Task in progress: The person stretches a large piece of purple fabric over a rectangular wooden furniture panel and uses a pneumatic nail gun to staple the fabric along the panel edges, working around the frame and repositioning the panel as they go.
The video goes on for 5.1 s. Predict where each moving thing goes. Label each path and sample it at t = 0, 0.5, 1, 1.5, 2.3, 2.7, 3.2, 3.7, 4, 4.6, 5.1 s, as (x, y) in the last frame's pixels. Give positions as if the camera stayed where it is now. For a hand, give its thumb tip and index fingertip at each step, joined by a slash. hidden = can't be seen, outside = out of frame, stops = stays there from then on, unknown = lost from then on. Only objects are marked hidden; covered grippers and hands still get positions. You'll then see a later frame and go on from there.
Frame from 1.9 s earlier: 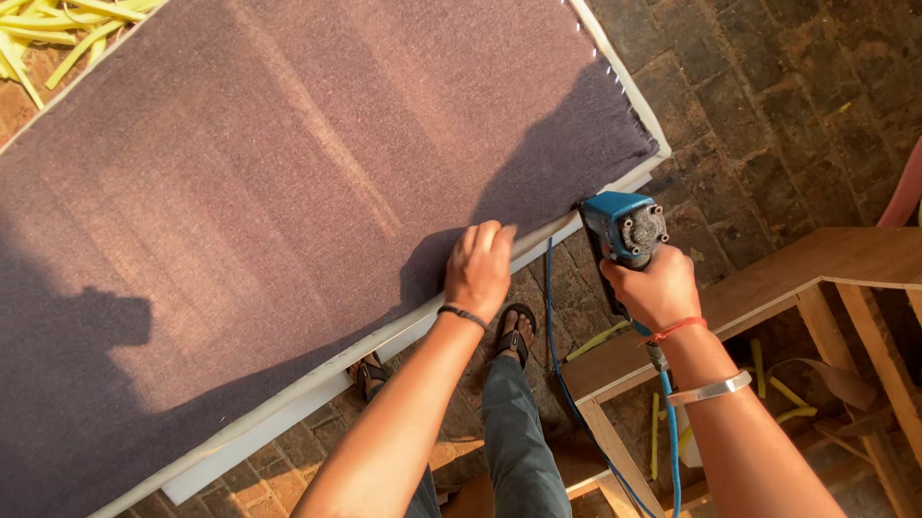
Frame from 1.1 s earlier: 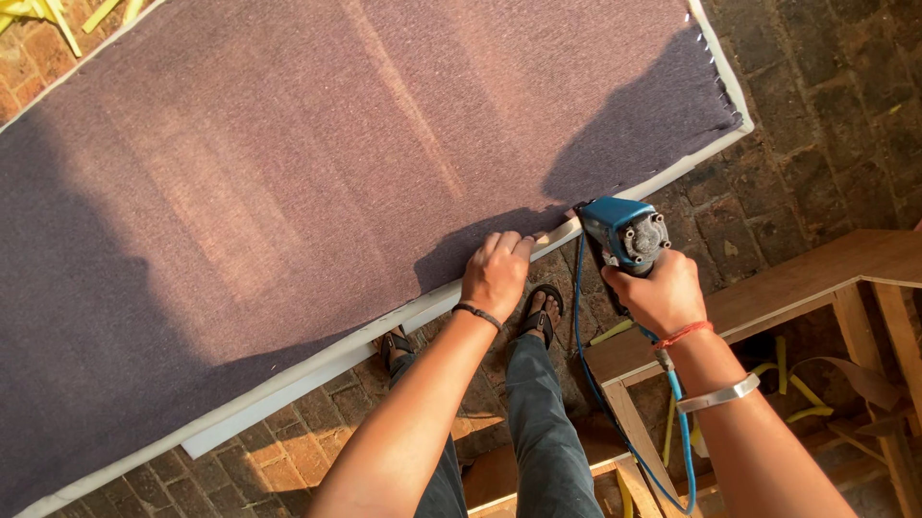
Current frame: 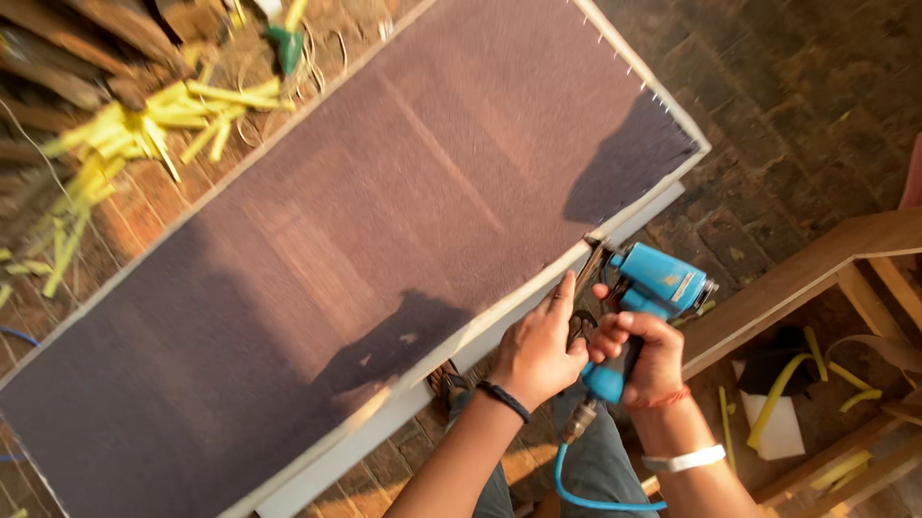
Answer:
blue pneumatic staple gun: (648, 292) (786, 356) outside outside outside outside outside outside outside outside outside
blue air hose: (565, 492) outside (709, 462) (754, 152) outside outside outside outside outside outside outside
left hand: (576, 337)/(567, 270) (571, 407)/(549, 374) (723, 335)/(750, 330) (803, 109)/(803, 158) outside outside outside outside outside outside outside
right hand: (627, 316)/(598, 292) (760, 372)/(722, 310) outside outside outside outside outside outside outside outside outside

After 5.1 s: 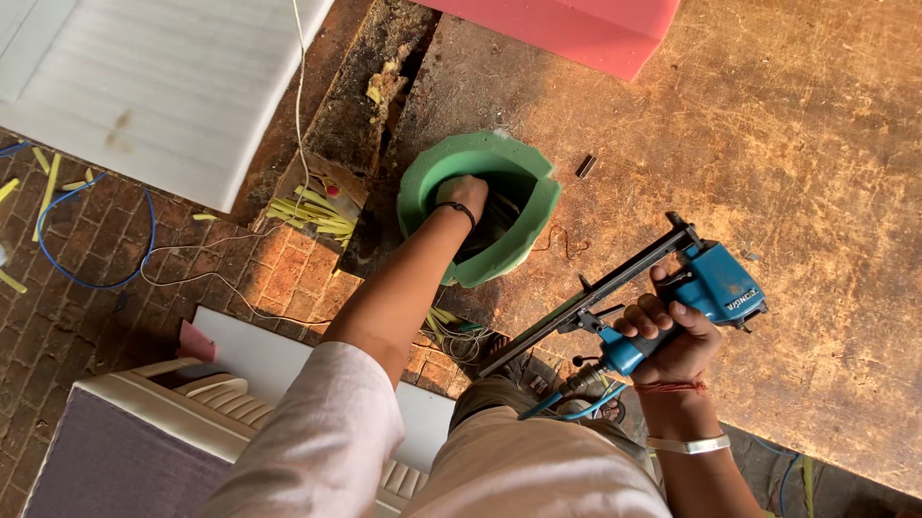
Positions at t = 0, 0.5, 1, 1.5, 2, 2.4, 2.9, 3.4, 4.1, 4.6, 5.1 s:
blue pneumatic staple gun: (694, 291) (698, 302) (698, 318) (697, 322) (696, 321) (724, 336) (755, 335) (783, 314) outside outside outside
blue air hose: (555, 413) (555, 423) (556, 434) (563, 438) (586, 447) (596, 451) (606, 461) (740, 504) outside outside outside
strip of metal staples: hidden hidden hidden (488, 181) (617, 282) hidden hidden hidden hidden hidden hidden
left hand: (473, 188)/(474, 190) (463, 198)/(463, 201) (482, 186)/(479, 195) (467, 194)/(464, 188) (596, 291)/(598, 273) (616, 312)/(622, 283) (659, 312)/(670, 340) (689, 333)/(713, 326) outside outside outside
right hand: (677, 306)/(656, 277) (679, 318)/(660, 287) (678, 337)/(658, 304) (674, 337)/(653, 304) (671, 339)/(650, 303) (701, 352)/(682, 313) (727, 354)/(706, 315) (770, 347)/(723, 322) outside outside outside

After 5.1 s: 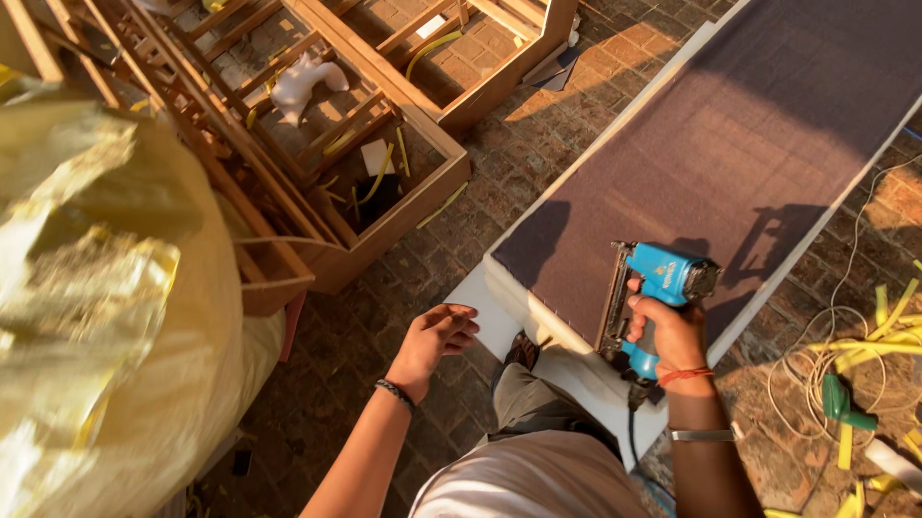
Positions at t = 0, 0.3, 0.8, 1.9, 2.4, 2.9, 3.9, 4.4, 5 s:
blue pneumatic staple gun: (660, 282) (653, 210) (648, 228) (643, 224) (573, 217) (472, 118) (464, 215) (467, 219) (481, 209)
blue air hose: (634, 453) (626, 376) (551, 329) (492, 230) (458, 145) outside (390, 131) (389, 141) (397, 138)
left hand: (461, 313)/(474, 316) (474, 209)/(485, 218) (533, 120)/(540, 136) (644, 26)/(647, 37) (700, 80)/(698, 88) (660, 103)/(652, 110) (496, 190)/(495, 220) (494, 191)/(494, 201) (559, 174)/(562, 185)
right hand: (634, 300)/(632, 285) (630, 226)/(630, 220) (615, 233)/(618, 240) (621, 209)/(620, 218) (565, 195)/(560, 203) (486, 102)/(479, 101) (471, 197)/(466, 192) (473, 199)/(467, 198) (485, 189)/(481, 193)

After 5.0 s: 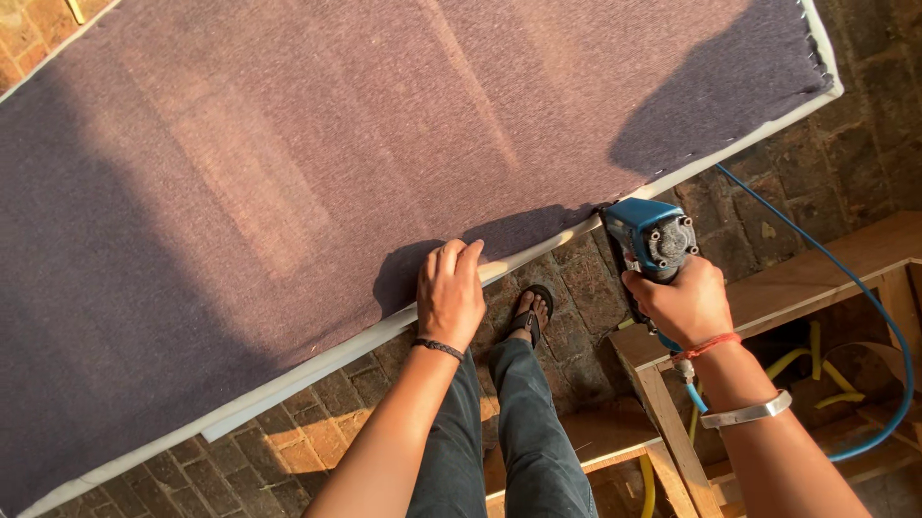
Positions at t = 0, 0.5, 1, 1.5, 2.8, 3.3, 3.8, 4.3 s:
blue pneumatic staple gun: (650, 239) (613, 253) (570, 269) (543, 275) (466, 314) (432, 325) (391, 340) (363, 347)
blue air hose: (879, 437) (846, 433) (810, 423) (802, 431) (666, 484) (619, 481) (578, 477) (529, 484)
left hand: (475, 268)/(477, 243) (477, 280)/(484, 261) (482, 280)/(490, 257) (402, 305)/(407, 293) (364, 331)/(365, 318) (292, 352)/(298, 345) (302, 358)/(307, 344) (242, 365)/(250, 353)
right hand: (629, 278)/(632, 275) (597, 292)/(615, 299) (562, 305)/(583, 300) (532, 311)/(553, 311) (454, 352)/(475, 344) (424, 365)/(444, 357) (387, 375)/(419, 362) (359, 383)/(377, 363)

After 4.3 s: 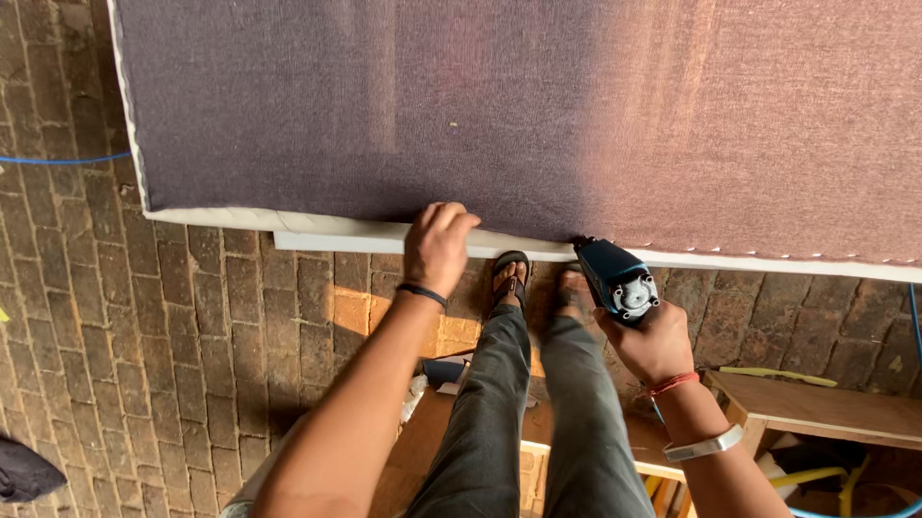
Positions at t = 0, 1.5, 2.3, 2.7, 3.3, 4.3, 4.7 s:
blue pneumatic staple gun: (619, 282) (566, 260) (522, 309) (506, 305) (476, 303) (412, 295) (390, 287)
blue air hose: (850, 514) outside (591, 475) (535, 444) (511, 456) (475, 434) (463, 436)
left hand: (463, 223)/(478, 216) (389, 224)/(401, 221) (389, 257)/(404, 255) (390, 253)/(405, 249) (389, 252)/(404, 245) (312, 232)/(324, 231) (323, 242)/(330, 240)
right hand: (601, 313)/(616, 303) (557, 292)/(581, 295) (495, 322)/(510, 341) (472, 315)/(482, 325) (443, 311)/(446, 328) (382, 311)/(390, 322) (361, 305)/(378, 321)

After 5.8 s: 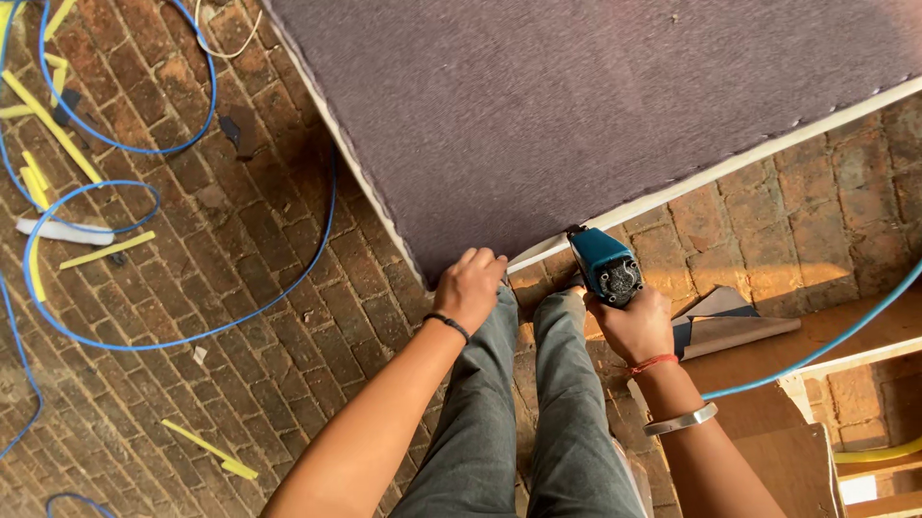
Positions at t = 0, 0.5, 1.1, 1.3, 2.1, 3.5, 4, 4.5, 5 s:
blue pneumatic staple gun: (605, 266) (594, 272) (568, 279) (561, 281) (514, 290) (545, 294) (653, 281) (668, 276) (730, 251)
blue air hose: (814, 354) (809, 344) (794, 349) (790, 349) (759, 338) (759, 343) (853, 345) (877, 342) outside
left hand: (494, 272)/(501, 261) (501, 269)/(508, 253) (510, 263)/(509, 260) (478, 269)/(487, 250) (470, 307)/(471, 280) (492, 309)/(492, 303) (571, 211)/(581, 224) (515, 207)/(521, 219) (393, 241)/(387, 238)
right hand: (588, 298)/(608, 301) (577, 298)/(604, 307) (562, 311)/(586, 307) (558, 312)/(576, 302) (522, 318)/(531, 300) (538, 322)/(559, 311) (626, 309)/(643, 306) (642, 307)/(650, 309) (697, 296)/(701, 307)

